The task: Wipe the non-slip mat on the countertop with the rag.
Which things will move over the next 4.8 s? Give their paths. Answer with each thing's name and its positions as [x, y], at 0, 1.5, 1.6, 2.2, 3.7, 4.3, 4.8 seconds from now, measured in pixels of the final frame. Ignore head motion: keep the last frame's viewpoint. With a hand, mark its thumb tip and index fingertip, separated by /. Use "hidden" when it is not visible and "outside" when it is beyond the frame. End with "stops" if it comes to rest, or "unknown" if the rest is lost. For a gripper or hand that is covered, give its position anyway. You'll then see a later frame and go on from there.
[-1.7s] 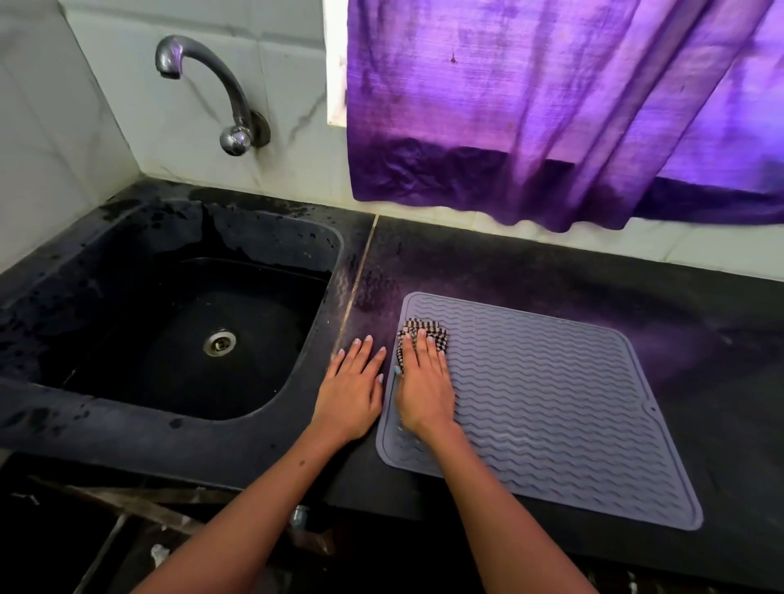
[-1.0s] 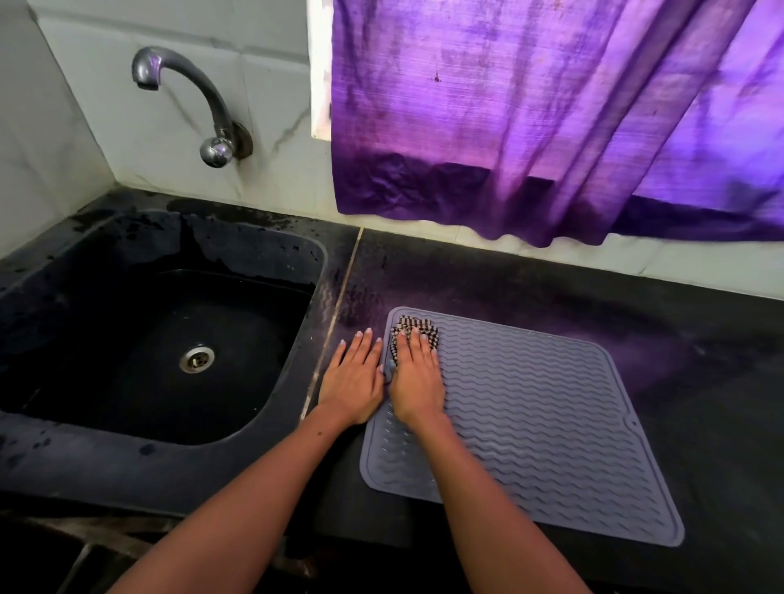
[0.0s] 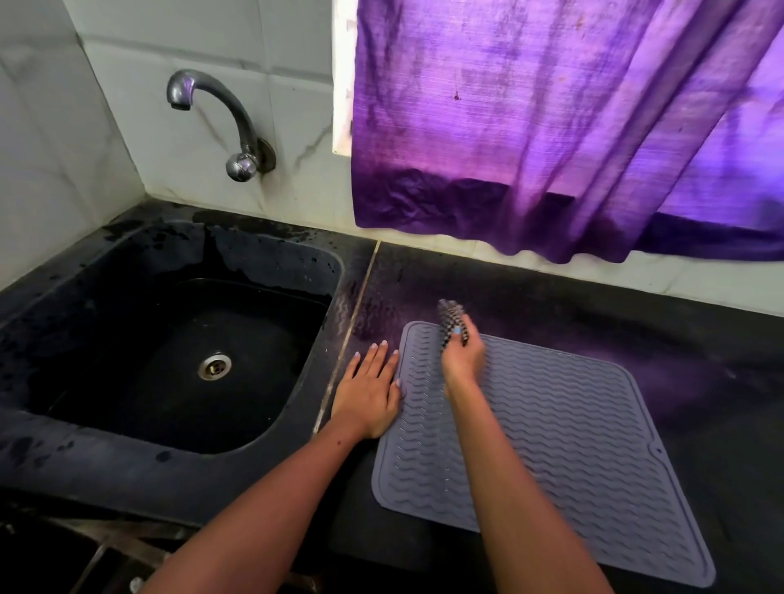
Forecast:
black and white checkered rag: [452, 322] [493, 351] [507, 345] [535, 359] [605, 378] [643, 373] [635, 408]
left hand: [398, 379]/[395, 345] [408, 384]/[394, 350] stops
right hand: [455, 333]/[464, 313] [488, 369]/[488, 341] [509, 354]/[510, 335] [523, 382]/[527, 348] [579, 397]/[594, 364] [649, 389]/[646, 356] [618, 429]/[627, 396]

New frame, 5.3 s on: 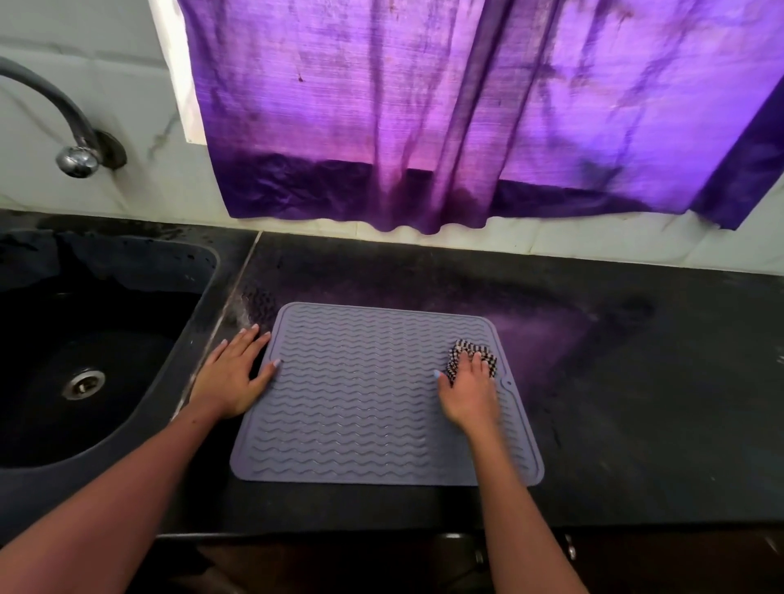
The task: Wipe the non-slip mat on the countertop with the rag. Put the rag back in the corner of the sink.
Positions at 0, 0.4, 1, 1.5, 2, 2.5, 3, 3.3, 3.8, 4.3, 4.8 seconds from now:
black and white checkered rag: [470, 361] [474, 358] [446, 359] [429, 344] [403, 360] [350, 362] [344, 352] [306, 384] [276, 398] [271, 392] [15, 331]
left hand: [276, 361]/[264, 332] [275, 361]/[265, 333] [275, 361]/[265, 333] [273, 361]/[263, 333] [271, 361]/[263, 331] [262, 363]/[262, 330] [270, 365]/[263, 336] [264, 366]/[263, 336] [259, 358]/[263, 342] [209, 351]/[238, 371] [25, 323]/[34, 323]
right hand: [441, 372]/[468, 347] [460, 375]/[468, 347] [427, 377]/[447, 344] [422, 352]/[437, 329] [393, 379]/[406, 348] [330, 389]/[354, 349] [339, 359]/[350, 341] [273, 424]/[295, 373] [254, 418]/[268, 378] [276, 371]/[262, 371] [28, 315]/outside

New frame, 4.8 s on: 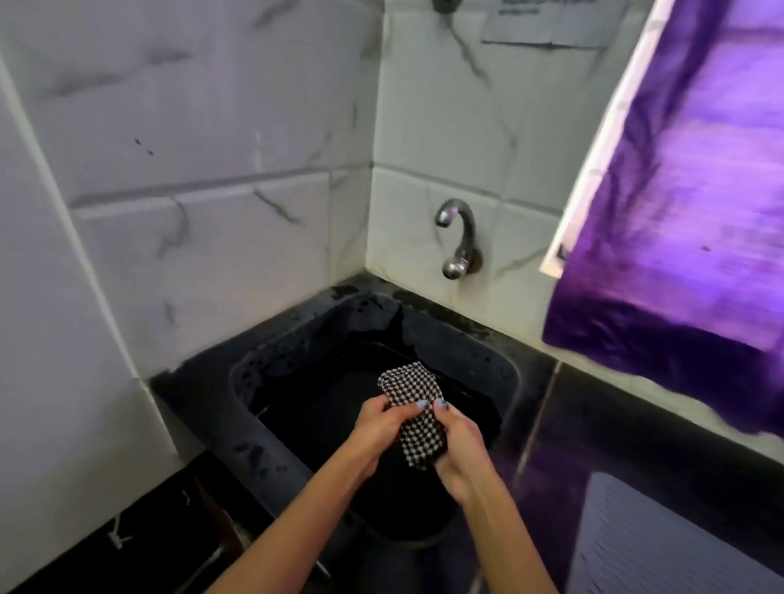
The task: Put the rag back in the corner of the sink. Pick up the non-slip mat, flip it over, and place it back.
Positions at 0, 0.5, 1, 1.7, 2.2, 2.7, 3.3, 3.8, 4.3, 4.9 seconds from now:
black and white checkered rag: [414, 412] [366, 306] [367, 277] [366, 286] stops
grey ribbed non-slip mat: [692, 576] [692, 576] [692, 576] [692, 576] [692, 576] [692, 576] outside outside hidden hidden
left hand: [422, 408]/[419, 406] [364, 313]/[357, 297] [365, 283]/[352, 262] [401, 328]/[393, 318] [636, 533]/[619, 481] outside/[617, 577] [629, 565]/[586, 539] [630, 581]/[622, 563] unknown
right hand: [431, 406]/[413, 399] [373, 314]/[364, 305] [376, 282]/[379, 263] [418, 306]/[427, 315] outside/[743, 581] outside outside outside unknown

